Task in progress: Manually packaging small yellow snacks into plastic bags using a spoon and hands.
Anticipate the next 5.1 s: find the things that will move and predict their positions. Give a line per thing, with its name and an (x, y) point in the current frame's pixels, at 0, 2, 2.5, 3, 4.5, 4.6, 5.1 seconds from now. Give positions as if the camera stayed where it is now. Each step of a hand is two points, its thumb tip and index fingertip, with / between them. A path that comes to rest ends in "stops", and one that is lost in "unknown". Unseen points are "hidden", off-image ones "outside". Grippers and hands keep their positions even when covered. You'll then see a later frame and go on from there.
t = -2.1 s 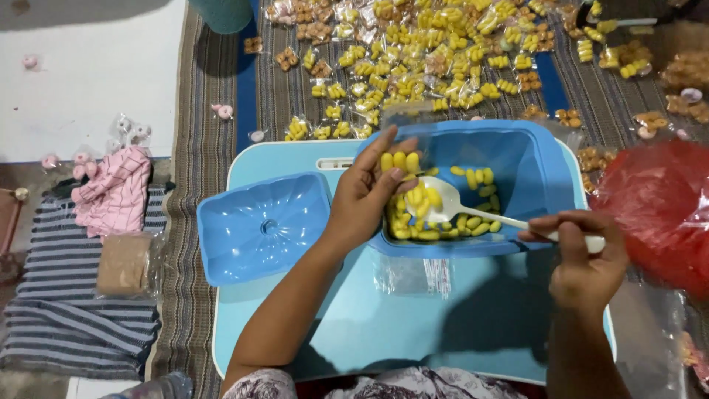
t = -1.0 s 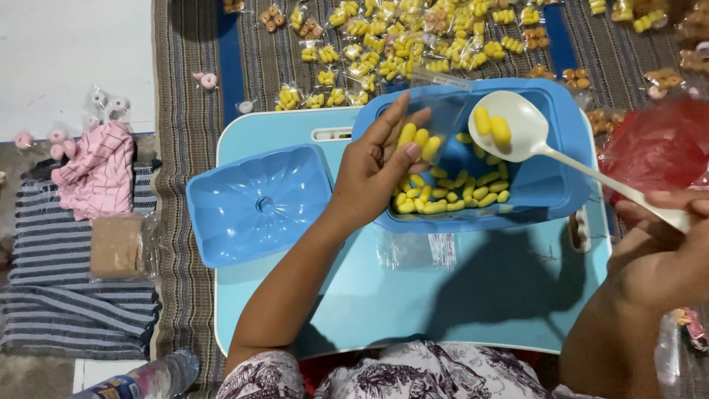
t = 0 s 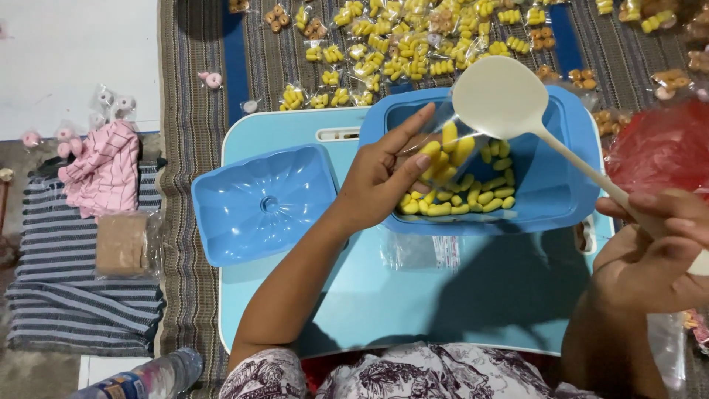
white plastic spoon: (559, 147) (519, 173) (555, 189) (577, 174) (548, 164) (481, 169) (481, 169)
small clear plastic bag of yellow snacks: (445, 142) (452, 139) (444, 143) (441, 149) (429, 132) (398, 114) (383, 103)
left hand: (428, 162)/(430, 107) (433, 160)/(438, 125) (435, 162)/(445, 139) (442, 161)/(447, 163) (408, 135)/(430, 119) (375, 111)/(410, 89) (393, 130)/(383, 74)
right hand: (685, 235)/(673, 220) (579, 214)/(619, 161) (657, 197)/(673, 182) (700, 233)/(686, 234) (656, 229)/(660, 223) (571, 237)/(597, 203) (549, 214)/(578, 183)

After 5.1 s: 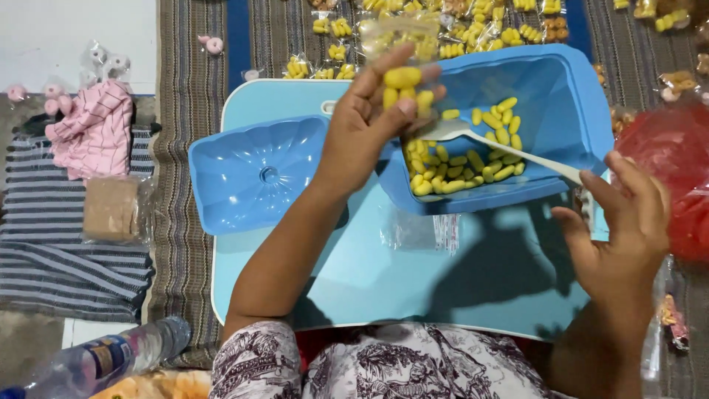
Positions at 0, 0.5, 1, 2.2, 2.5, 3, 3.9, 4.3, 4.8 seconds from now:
small clear plastic bag of yellow snacks: (403, 72) (284, 130) (293, 143) stops
small clear plastic zip bag: hidden hidden hidden hidden (437, 252) (437, 245) (492, 256) (483, 256) (475, 259)
left hand: (409, 105)/(403, 45) (294, 138)/(294, 118) (396, 240)/(398, 230) (408, 231)/(409, 232) (431, 270)/(432, 260) (415, 247)/(416, 245) (426, 357)/(427, 360) (369, 369)/(425, 359) (419, 285)/(384, 299)
right hand: (556, 204)/(589, 174) (608, 211)/(590, 190) (611, 217)/(627, 201) (425, 278)/(418, 239) (432, 275)/(438, 235) (469, 265)/(456, 256) (514, 257)/(523, 244) (507, 259)/(508, 245) (504, 265)/(496, 250)

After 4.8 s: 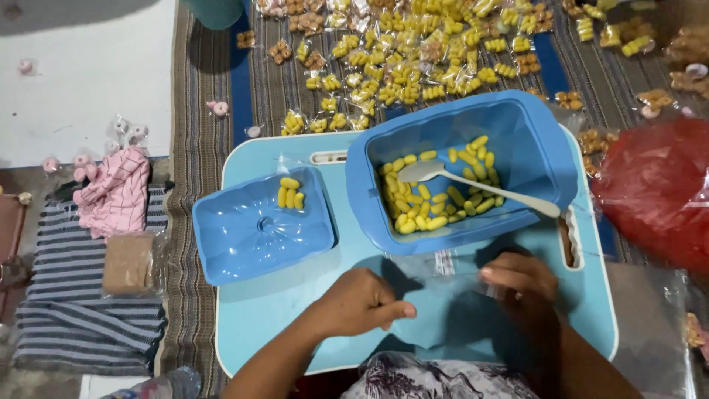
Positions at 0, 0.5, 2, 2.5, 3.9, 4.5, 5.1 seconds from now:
small clear plastic zip bag: (465, 286) (432, 301) (419, 294) (430, 278) (419, 279) (429, 276) (446, 293)
left hand: (413, 315)/(381, 331) (408, 302)/(427, 271) (433, 318)/(426, 281) (420, 287)/(417, 286) (407, 287)/(418, 260) (407, 292)/(380, 291) (447, 330)/(453, 265)
right hand: (492, 291)/(484, 277) (452, 313)/(450, 303) (444, 296)/(439, 295) (450, 281)/(447, 268) (440, 296)/(447, 274) (461, 290)/(455, 284) (445, 307)/(445, 296)

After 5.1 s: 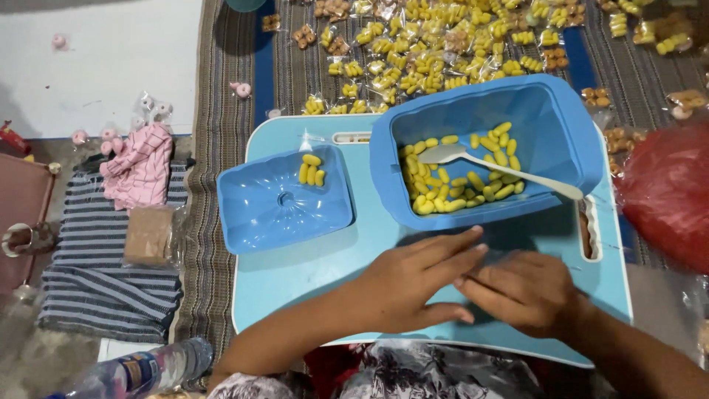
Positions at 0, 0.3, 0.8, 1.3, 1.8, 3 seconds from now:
white plastic spoon: (495, 167) (495, 167) (495, 167) (487, 162) (454, 161) (548, 174)
small clear plastic zip bag: (471, 277) (470, 189) (463, 147) (350, 120) (412, 144) (430, 146)
left hand: (471, 313)/(480, 249) (459, 202)/(465, 132) (435, 147)/(439, 148) (339, 121)/(342, 118) (398, 144)/(409, 142) (412, 151)/(418, 144)
right hand: (467, 292)/(468, 281) (482, 214)/(479, 168) (502, 184)/(508, 137) (542, 164)/(538, 150) (471, 186)/(464, 174) (644, 123)/(614, 126)

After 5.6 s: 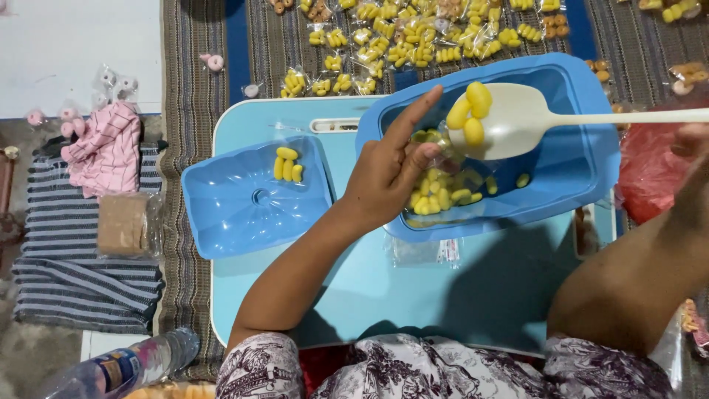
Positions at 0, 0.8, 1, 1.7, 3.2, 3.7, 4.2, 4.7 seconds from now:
white plastic spoon: hidden (562, 123) (565, 127) (555, 121) (559, 116) (554, 119) (551, 145) (540, 155)
left hand: (440, 147)/(434, 87) (438, 173)/(429, 87) (433, 168)/(426, 85) (430, 164)/(426, 90) (437, 174)/(412, 86) (433, 177)/(412, 92) (434, 178)/(399, 89) (431, 171)/(401, 84)

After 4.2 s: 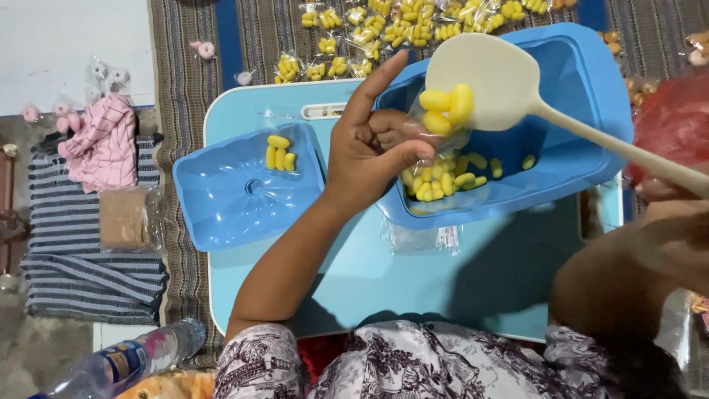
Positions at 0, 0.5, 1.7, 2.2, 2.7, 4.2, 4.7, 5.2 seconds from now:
white plastic spoon: (559, 120) (547, 130) (544, 101) (522, 121) (538, 122) (536, 114) (531, 132) (606, 106)
small clear plastic zip bag: (439, 131) (442, 128) (445, 111) (445, 122) (441, 121) (437, 117) (437, 142) (433, 136)
left hand: (434, 156)/(396, 61) (431, 149)/(398, 56) (430, 139)/(401, 49) (427, 139)/(402, 50) (425, 134)/(402, 52) (433, 144)/(415, 57) (439, 146)/(421, 53) (428, 141)/(411, 57)
right hand: (683, 196)/outside (623, 196)/outside (625, 172)/outside (678, 270)/(664, 234) (621, 192)/(694, 233) (624, 191)/(700, 223) (627, 187)/(702, 202) outside/(707, 111)

